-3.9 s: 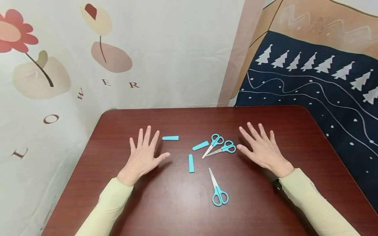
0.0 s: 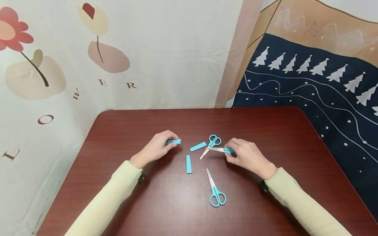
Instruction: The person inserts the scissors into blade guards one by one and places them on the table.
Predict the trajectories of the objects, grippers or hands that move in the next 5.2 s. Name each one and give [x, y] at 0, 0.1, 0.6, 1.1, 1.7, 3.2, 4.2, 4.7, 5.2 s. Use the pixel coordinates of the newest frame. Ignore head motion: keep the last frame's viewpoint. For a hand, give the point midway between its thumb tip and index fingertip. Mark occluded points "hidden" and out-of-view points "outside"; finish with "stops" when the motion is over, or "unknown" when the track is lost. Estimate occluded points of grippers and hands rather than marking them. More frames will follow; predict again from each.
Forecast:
blue-handled scissors: [226, 150] [224, 149] [221, 148] [216, 150] [213, 151] [208, 152] [206, 154] stops
blue blade guard: [174, 142] [175, 143] [180, 146] [183, 148] [185, 149] [187, 151] stops
left hand: [172, 143] [173, 144] [180, 148] [183, 151] [184, 152] [187, 153] stops
right hand: [221, 152] [220, 151] [216, 149] [211, 153] [208, 153] [203, 155] [200, 157] [199, 156] unknown

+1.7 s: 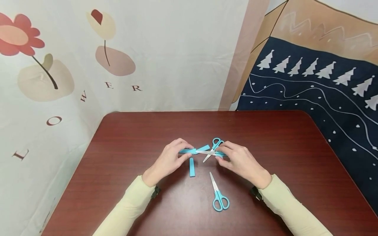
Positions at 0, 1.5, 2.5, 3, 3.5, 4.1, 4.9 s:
blue-handled scissors: [216, 154] [211, 155] [209, 156] stops
right hand: [211, 156] [206, 157] [203, 159] [202, 159] unknown

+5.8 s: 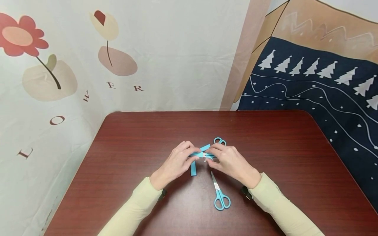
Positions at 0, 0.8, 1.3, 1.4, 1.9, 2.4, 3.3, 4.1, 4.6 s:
blue-handled scissors: [208, 156] [207, 156] [207, 156] [207, 156] [207, 158] [205, 160] [195, 153] [187, 143] [187, 141]
blue blade guard: [196, 155] [196, 155] [197, 156] [197, 156] [196, 158] [195, 160] [183, 154] [177, 143] [178, 141]
left hand: [195, 156] [196, 157] [197, 157] [197, 157] [196, 160] [194, 162] [181, 156] [175, 145] [176, 142]
right hand: [202, 158] [201, 159] [200, 158] [200, 158] [201, 160] [200, 162] [213, 151] [227, 153] [228, 154]

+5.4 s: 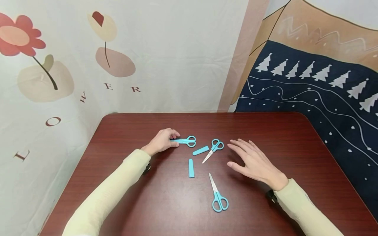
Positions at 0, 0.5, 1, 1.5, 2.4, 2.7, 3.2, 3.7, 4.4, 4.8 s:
blue-handled scissors: [213, 150] [213, 150] [213, 150] [212, 150] [225, 155] [231, 155] [237, 155] [238, 155] [235, 158] [229, 159]
left hand: [174, 141] [171, 139] [168, 148] [165, 155] [178, 163] [184, 170] [187, 173] [184, 175] [183, 173] [183, 172]
right hand: [224, 155] [217, 153] [209, 152] [207, 154] [221, 157] [228, 157] [234, 158] [235, 158] [232, 161] [225, 163]

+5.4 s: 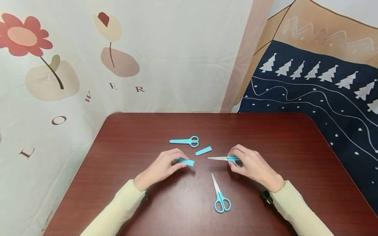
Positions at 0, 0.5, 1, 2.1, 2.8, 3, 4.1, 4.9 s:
blue-handled scissors: [228, 159] [223, 159] [221, 159] [216, 161] [214, 161] [214, 161] [211, 161] [209, 162]
right hand: [224, 161] [219, 162] [216, 161] [212, 164] [210, 164] [209, 164] [206, 165] [204, 165]

